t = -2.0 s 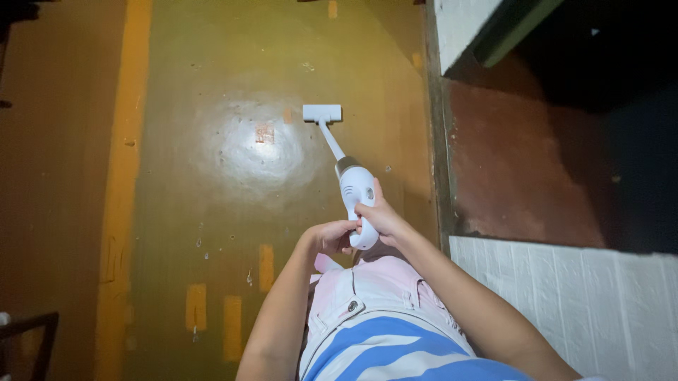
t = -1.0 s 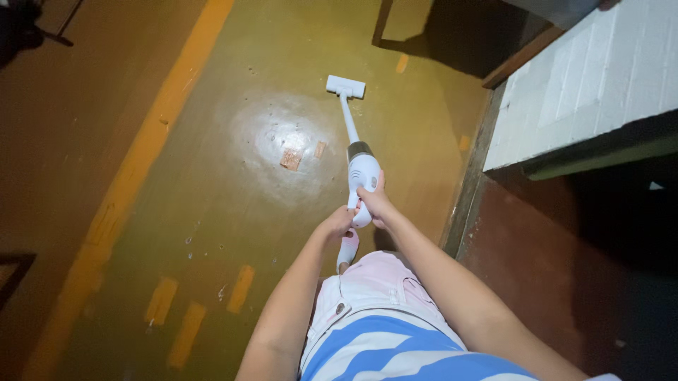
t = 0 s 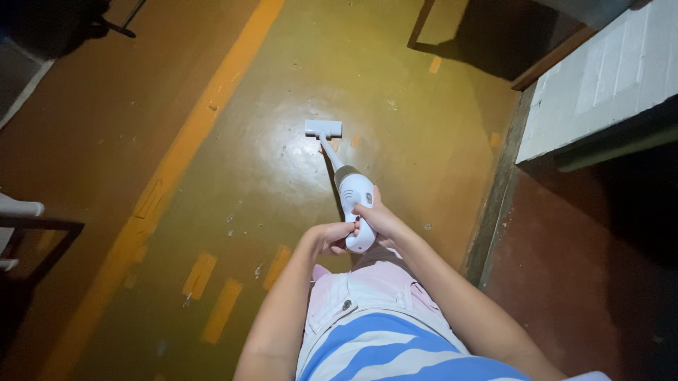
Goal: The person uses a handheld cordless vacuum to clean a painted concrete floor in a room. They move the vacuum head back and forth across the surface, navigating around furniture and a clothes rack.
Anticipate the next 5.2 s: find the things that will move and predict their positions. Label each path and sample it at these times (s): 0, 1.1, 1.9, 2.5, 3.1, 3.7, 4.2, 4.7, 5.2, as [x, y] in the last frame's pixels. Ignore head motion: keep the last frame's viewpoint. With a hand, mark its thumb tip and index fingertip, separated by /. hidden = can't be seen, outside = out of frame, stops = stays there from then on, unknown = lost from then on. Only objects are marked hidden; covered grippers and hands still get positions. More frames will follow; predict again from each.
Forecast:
white cordless stick vacuum: [350, 179] [305, 114] [339, 153] [370, 193] [373, 148] [372, 132] [379, 181] [410, 232] [435, 221]
left hand: [362, 226]/[356, 235] [319, 163]/[324, 174] [345, 193]/[345, 207] [367, 232]/[356, 245] [364, 193]/[369, 205] [367, 180]/[363, 188] [366, 221]/[362, 234] [386, 266]/[380, 276] [412, 257]/[403, 269]
right hand: [354, 212]/[368, 185] [309, 138]/[325, 119] [347, 177]/[365, 166] [374, 218]/[395, 213] [374, 175]/[393, 166] [373, 156]/[392, 148] [375, 208]/[395, 204] [403, 256]/[420, 255] [426, 246]/[444, 246]

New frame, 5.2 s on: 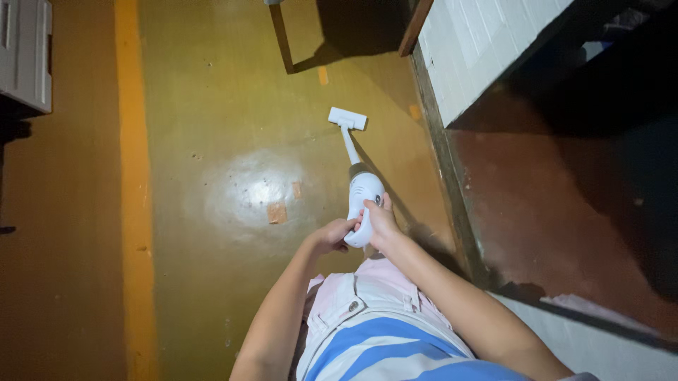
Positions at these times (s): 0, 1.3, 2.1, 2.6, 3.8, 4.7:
white cordless stick vacuum: [362, 177] [392, 161] [432, 176] [449, 118] [368, 173] [295, 112]
left hand: [360, 219]/[359, 234] [383, 200]/[387, 212] [426, 218]/[422, 237] [446, 162]/[449, 177] [392, 227]/[394, 235] [322, 153]/[333, 162]
right hand: [365, 202]/[386, 194] [397, 181]/[403, 178] [428, 211]/[451, 192] [452, 150]/[471, 131] [378, 209]/[386, 176] [307, 140]/[317, 113]

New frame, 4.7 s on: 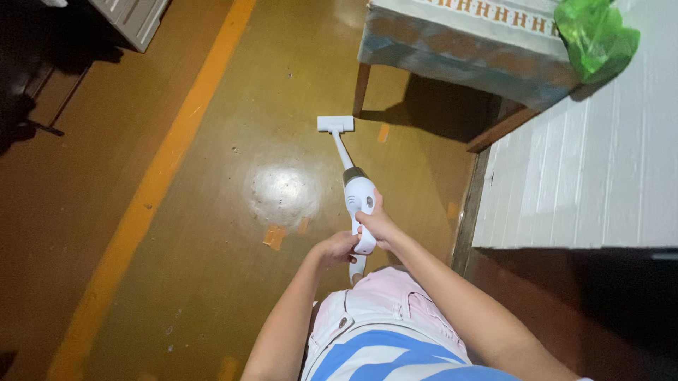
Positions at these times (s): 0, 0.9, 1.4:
white cordless stick vacuum: [356, 181] [329, 171] [309, 208]
left hand: [364, 230]/[370, 242] [339, 220]/[345, 229] [330, 256]/[324, 272]
right hand: [357, 215]/[376, 190] [334, 202]/[353, 177] [317, 246]/[337, 213]

